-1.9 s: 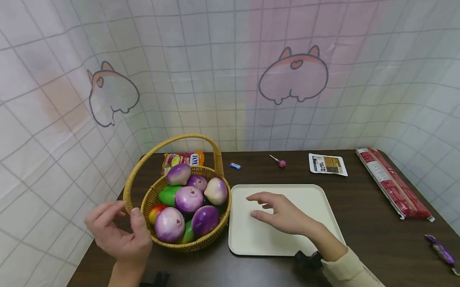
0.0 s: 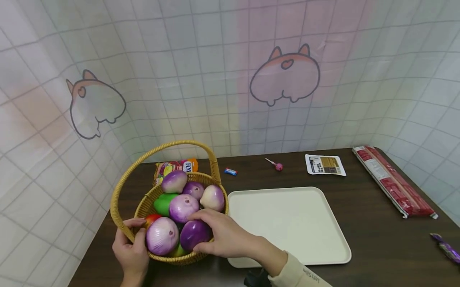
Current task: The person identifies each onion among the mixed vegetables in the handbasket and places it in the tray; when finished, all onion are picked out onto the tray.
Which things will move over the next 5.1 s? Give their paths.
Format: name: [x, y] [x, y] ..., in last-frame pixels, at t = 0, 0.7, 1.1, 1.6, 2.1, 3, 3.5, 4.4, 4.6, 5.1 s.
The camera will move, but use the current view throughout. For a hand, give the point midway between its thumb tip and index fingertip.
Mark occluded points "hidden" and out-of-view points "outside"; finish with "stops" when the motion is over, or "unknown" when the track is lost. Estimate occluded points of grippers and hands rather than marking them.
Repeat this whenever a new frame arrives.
purple and white onion: [195, 235] [194, 237] [197, 235] [197, 235] [197, 236] [234, 191] [254, 178] [254, 194] [252, 197] [243, 203]
left hand: [146, 221] [145, 221] [145, 221] [145, 221] [145, 221] [138, 227] stops
right hand: [193, 230] [191, 235] [190, 230] [191, 229] [194, 233] [229, 191] [250, 176] [249, 191] [246, 195] [239, 200]

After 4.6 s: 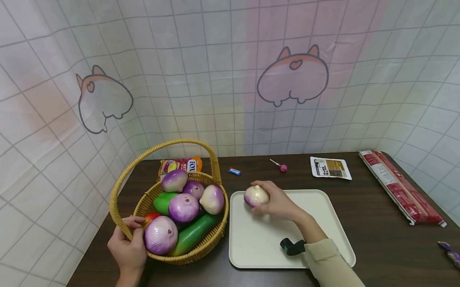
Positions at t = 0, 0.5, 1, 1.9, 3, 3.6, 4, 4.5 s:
purple and white onion: [257, 197] [248, 203] stops
right hand: [250, 195] [243, 199] [239, 199] [242, 197] [247, 185] [225, 194] [216, 194] [210, 197]

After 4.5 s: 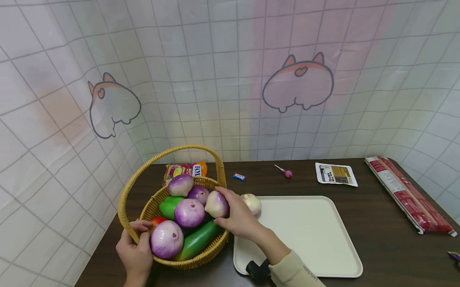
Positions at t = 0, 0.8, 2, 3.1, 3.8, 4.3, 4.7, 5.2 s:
white onion with purple base: [217, 205] [222, 200] [283, 186] [286, 207] [285, 205] [284, 204] [279, 203] [277, 204]
right hand: [215, 202] [219, 198] [279, 182] [282, 202] [282, 200] [283, 200] [279, 199] [277, 200]

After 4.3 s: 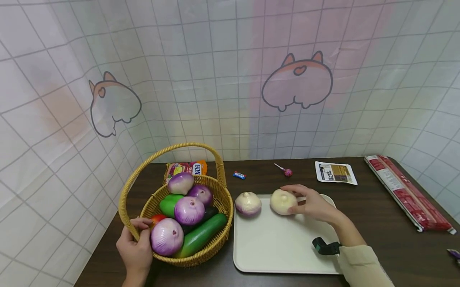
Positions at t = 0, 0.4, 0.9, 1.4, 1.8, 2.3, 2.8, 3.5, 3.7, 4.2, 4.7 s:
right hand: [282, 198] [279, 198] [276, 198] [276, 198] [278, 194] [281, 187] [270, 185] [215, 213] [201, 218] [175, 228] [167, 234]

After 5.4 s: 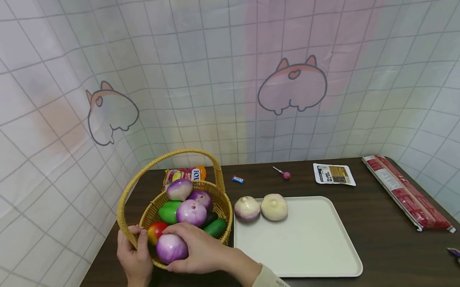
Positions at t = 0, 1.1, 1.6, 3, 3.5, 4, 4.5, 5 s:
large purple onion: [172, 248] [193, 236] [221, 228] [288, 191] [299, 190] [307, 195] [310, 201] [308, 206]
right hand: [168, 246] [187, 229] [214, 225] [282, 183] [292, 180] [300, 183] [300, 189] [299, 194]

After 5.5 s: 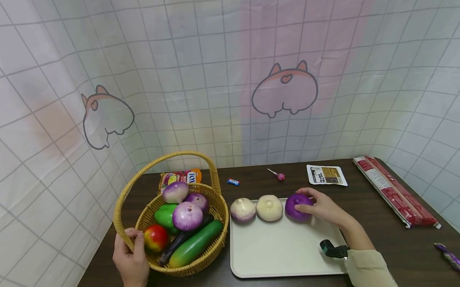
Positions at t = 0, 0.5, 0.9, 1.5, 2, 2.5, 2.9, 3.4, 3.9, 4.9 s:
right hand: [292, 197] [294, 197] [293, 198] [291, 197] [292, 188] [285, 186] [268, 185] [241, 202] [210, 210] [184, 212]

